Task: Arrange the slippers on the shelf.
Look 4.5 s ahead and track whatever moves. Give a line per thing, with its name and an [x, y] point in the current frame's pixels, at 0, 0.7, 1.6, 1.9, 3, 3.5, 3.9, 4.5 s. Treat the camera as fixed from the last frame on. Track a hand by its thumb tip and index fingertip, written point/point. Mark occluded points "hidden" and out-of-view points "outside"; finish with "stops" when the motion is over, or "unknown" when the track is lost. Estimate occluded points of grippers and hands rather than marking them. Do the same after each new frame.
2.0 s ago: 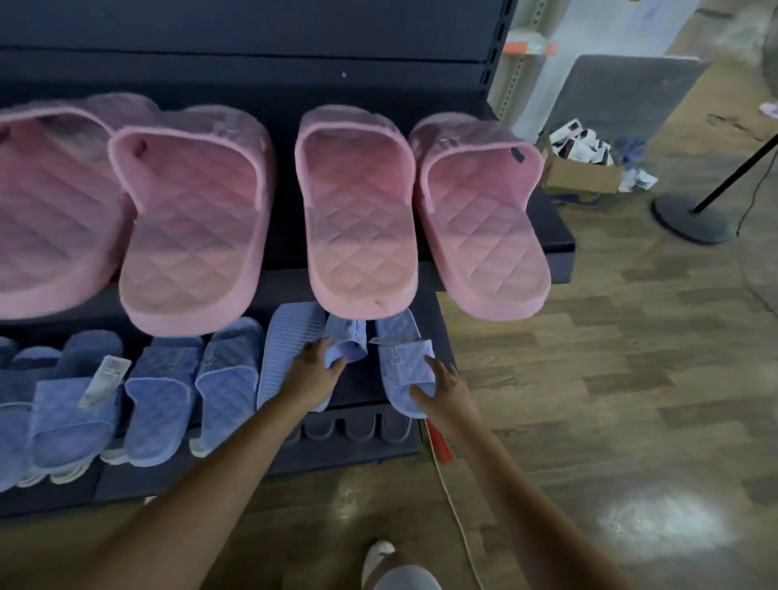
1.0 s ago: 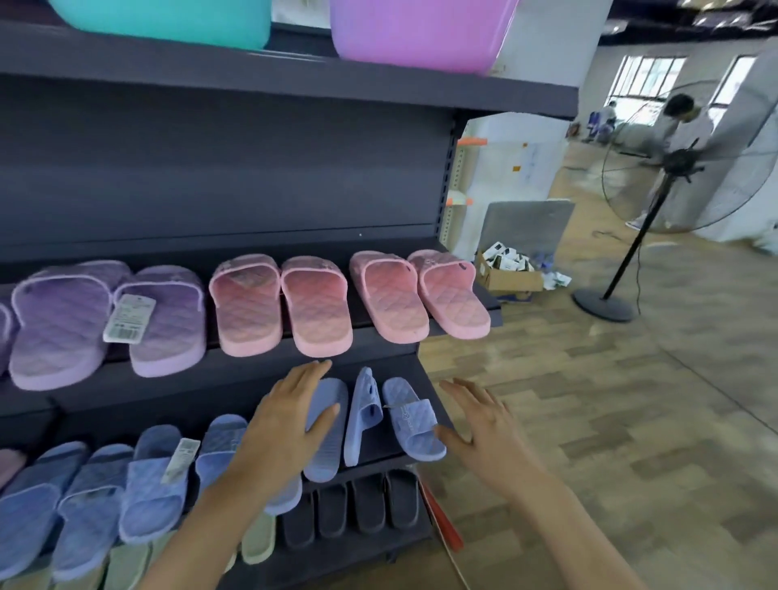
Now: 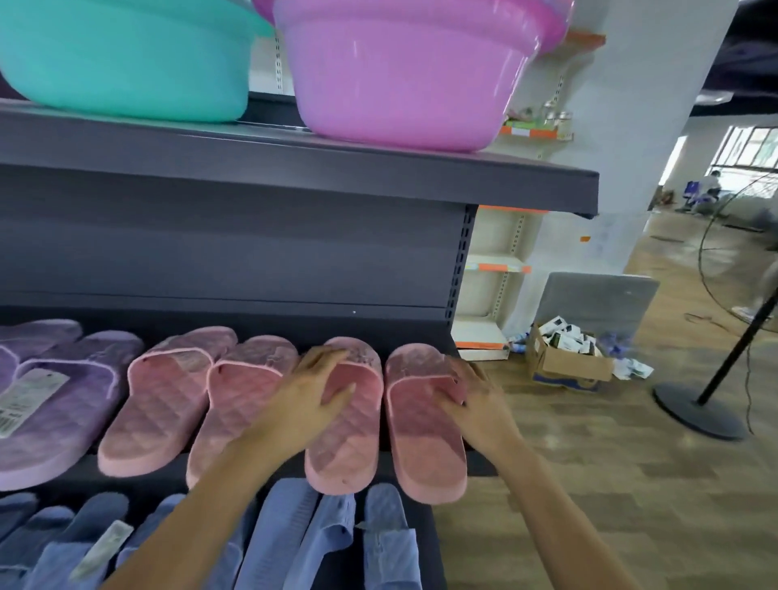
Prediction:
pink quilted slipper: [346, 416] [346, 418] [401, 412] [417, 423] [428, 415] [444, 415] [436, 409] [428, 387]
pink quilted slipper: [424, 421] [425, 424] [473, 409] [471, 403] [333, 398] [369, 405] [366, 402] [366, 387]
left hand: [355, 382]/[346, 356] [346, 360]/[348, 351] [387, 344]/[386, 337] [424, 326]/[412, 318] [334, 345]/[325, 311] [363, 356]/[357, 329] [368, 374]/[344, 330] [374, 382]/[327, 333]
right hand: [425, 382]/[440, 355] [428, 382]/[424, 358] [493, 349]/[481, 332] [488, 342]/[478, 326] [431, 365]/[419, 345] [445, 364]/[436, 347] [427, 381]/[455, 346] [422, 390]/[466, 346]

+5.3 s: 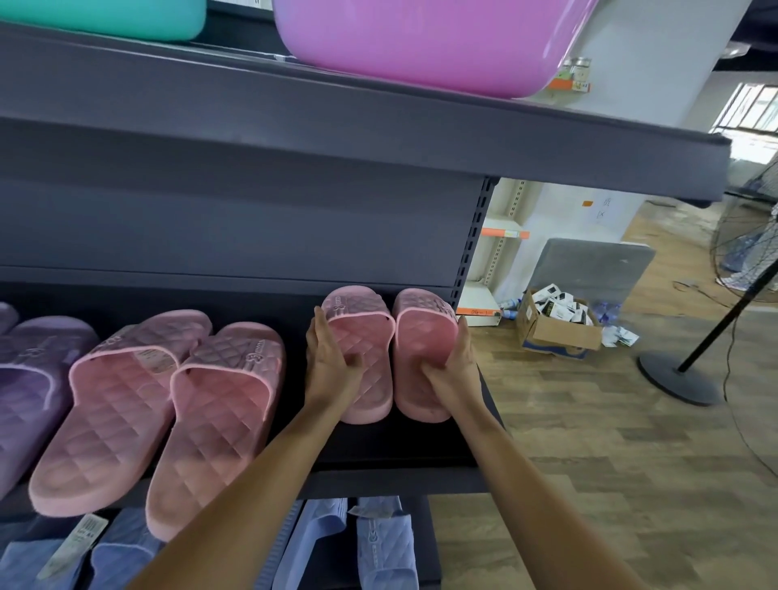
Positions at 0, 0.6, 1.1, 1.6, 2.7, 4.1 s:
pink quilted slipper with tag: [117, 411] [117, 411] [127, 409] [138, 406] [112, 411] [170, 360]
pink quilted slipper: [215, 426] [215, 426] [215, 426] [189, 435] [199, 429] [244, 368]
left hand: [361, 355]/[322, 304] [315, 375]/[314, 329] [101, 433]/[125, 388] [146, 406]/[169, 361] [123, 354]/[139, 346] [178, 359]/[194, 344]
right hand: [423, 364]/[464, 314] [381, 404]/[400, 346] [242, 411]/[267, 340] [172, 418]/[242, 352] [171, 426]/[243, 345] [245, 376]/[281, 312]

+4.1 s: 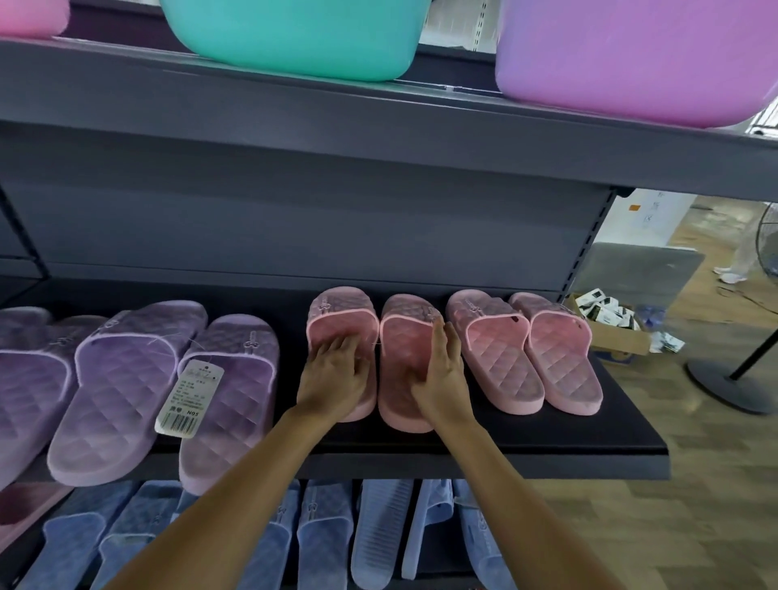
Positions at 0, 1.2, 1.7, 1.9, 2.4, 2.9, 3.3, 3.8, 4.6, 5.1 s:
purple quilted slipper: [124, 392] [124, 392] [124, 392] [124, 392] [130, 377] [114, 390] [122, 389] [142, 387] [145, 388] [188, 343]
purple quilted slipper with tag: [227, 401] [227, 401] [227, 401] [227, 401] [220, 402] [209, 401] [219, 398] [234, 396] [247, 387] [257, 350]
left hand: [363, 351]/[358, 339] [334, 370]/[330, 344] [213, 433]/[207, 383] [217, 420]/[200, 374] [168, 402]/[189, 361] [92, 411]/[99, 400] [87, 461]/[72, 436] [88, 461]/[122, 417] [142, 391]/[187, 348] [192, 335]/[220, 330]
right hand: [411, 368]/[441, 312] [416, 393]/[426, 342] [329, 423]/[337, 363] [295, 416]/[307, 354] [209, 412]/[239, 355] [174, 422]/[199, 370] [155, 411]/[170, 393] [195, 391]/[194, 388] [205, 417]/[227, 399] [224, 366]/[246, 360]

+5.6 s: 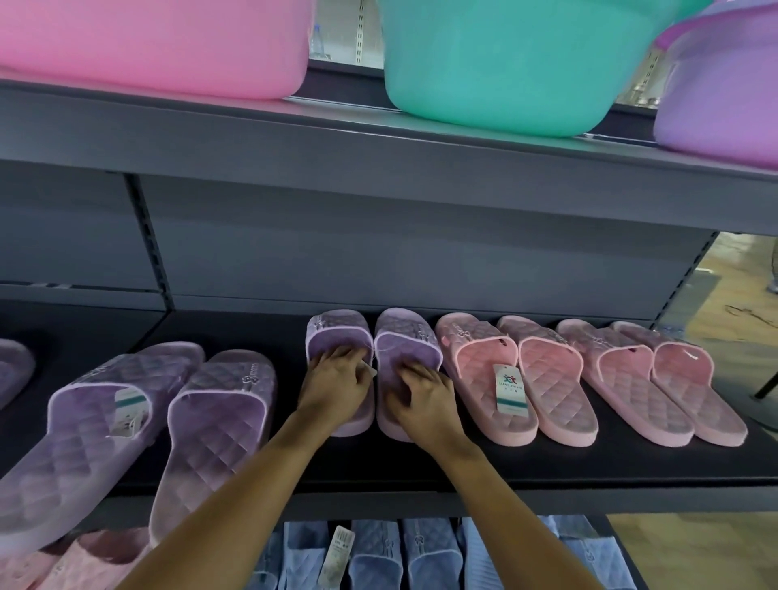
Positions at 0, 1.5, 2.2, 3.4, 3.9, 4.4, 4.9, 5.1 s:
purple quilted slipper with tag: [85, 440] [118, 421] [141, 430] [144, 420] [176, 374] [202, 364] [180, 357] [182, 361]
purple quilted slipper: [213, 440] [213, 440] [209, 445] [231, 426] [248, 377] [262, 367] [250, 364] [251, 367]
left hand: [365, 366]/[363, 364] [93, 497]/[107, 445] [139, 418]/[154, 410] [103, 465]/[151, 426] [135, 404]/[196, 359] [189, 392]/[198, 377] [155, 416]/[196, 366] [130, 451]/[157, 423]
right hand: [390, 395]/[393, 388] [240, 483]/[253, 414] [164, 489]/[220, 436] [176, 463]/[219, 432] [191, 395]/[244, 363] [211, 381]/[250, 367] [195, 421]/[222, 370] [180, 434]/[207, 380]

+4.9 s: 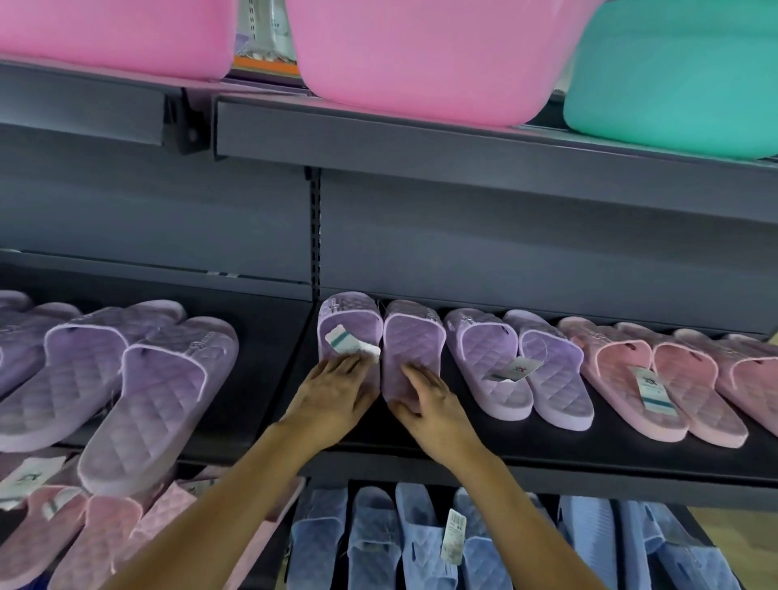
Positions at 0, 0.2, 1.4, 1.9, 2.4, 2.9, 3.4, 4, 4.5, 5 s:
purple quilted slipper: [79, 375] [79, 375] [79, 375] [79, 375] [79, 375] [79, 375] [83, 376] [94, 376] [147, 352] [175, 336]
purple quilted slipper: [159, 404] [159, 404] [154, 403] [153, 400] [157, 400] [158, 401] [164, 403] [189, 392] [205, 362] [241, 340]
left hand: [375, 390]/[375, 351] [353, 418]/[354, 398] outside/[40, 414] outside/[34, 452] [56, 497]/[60, 487] outside [72, 361]/[101, 344] [116, 363]/[145, 348] [167, 338]/[184, 331] [197, 325]/[205, 323]
right hand: [387, 398]/[399, 356] [388, 407]/[399, 364] [65, 436]/[135, 386] [52, 455]/[120, 408] [58, 459]/[124, 411] [60, 464]/[119, 418] [75, 453]/[132, 408] [105, 401]/[174, 392] [132, 370]/[199, 339] [189, 341]/[232, 330]

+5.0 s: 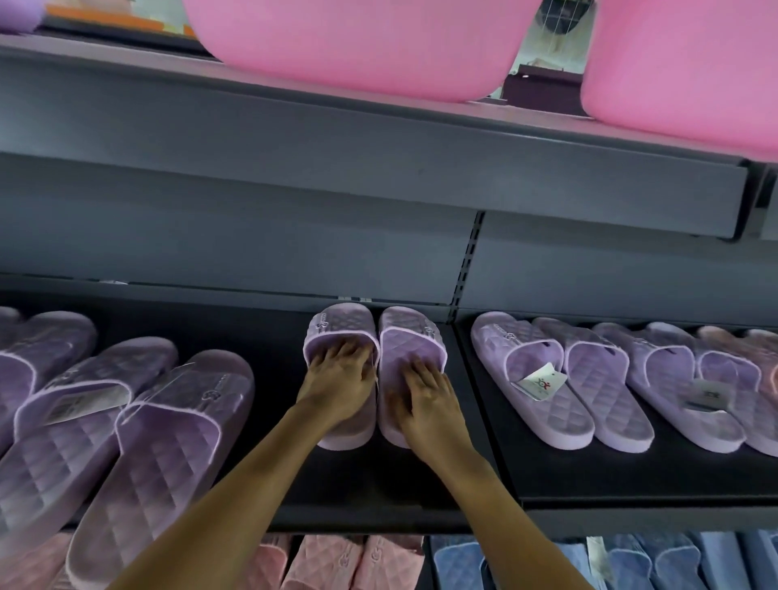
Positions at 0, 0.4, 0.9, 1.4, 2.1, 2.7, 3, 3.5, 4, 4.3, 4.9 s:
purple quilted slipper: [342, 375] [348, 377] [354, 375] stops
purple quilted slipper: [411, 375] [417, 378] [423, 375] [429, 374] stops
purple quilted slipper with tag: [67, 438] [67, 438] [67, 438] [67, 438] [78, 441] [111, 432] [82, 439] [84, 434] [129, 401] [158, 380] [182, 359]
purple quilted slipper: [160, 465] [160, 465] [160, 465] [160, 465] [154, 470] [144, 469] [153, 466] [183, 454] [218, 415] [237, 387] [257, 363]
left hand: [369, 363]/[367, 357] [374, 365]/[374, 361] [375, 366]/[378, 353] [291, 408]/[284, 370] [35, 461]/[100, 401] [114, 408]/[145, 383] [58, 446]/[105, 447] [40, 498]/[117, 411] [84, 438]/[165, 374] [131, 410]/[196, 354] [163, 381]/[218, 332]
right hand: [392, 388]/[403, 365] [399, 398]/[409, 384] [408, 398]/[417, 367] [342, 424]/[350, 387] [131, 461]/[180, 409] [76, 529]/[150, 447] [65, 539]/[159, 443] [98, 493]/[185, 464] [146, 431]/[230, 416] [181, 414]/[251, 361] [197, 375]/[269, 344]

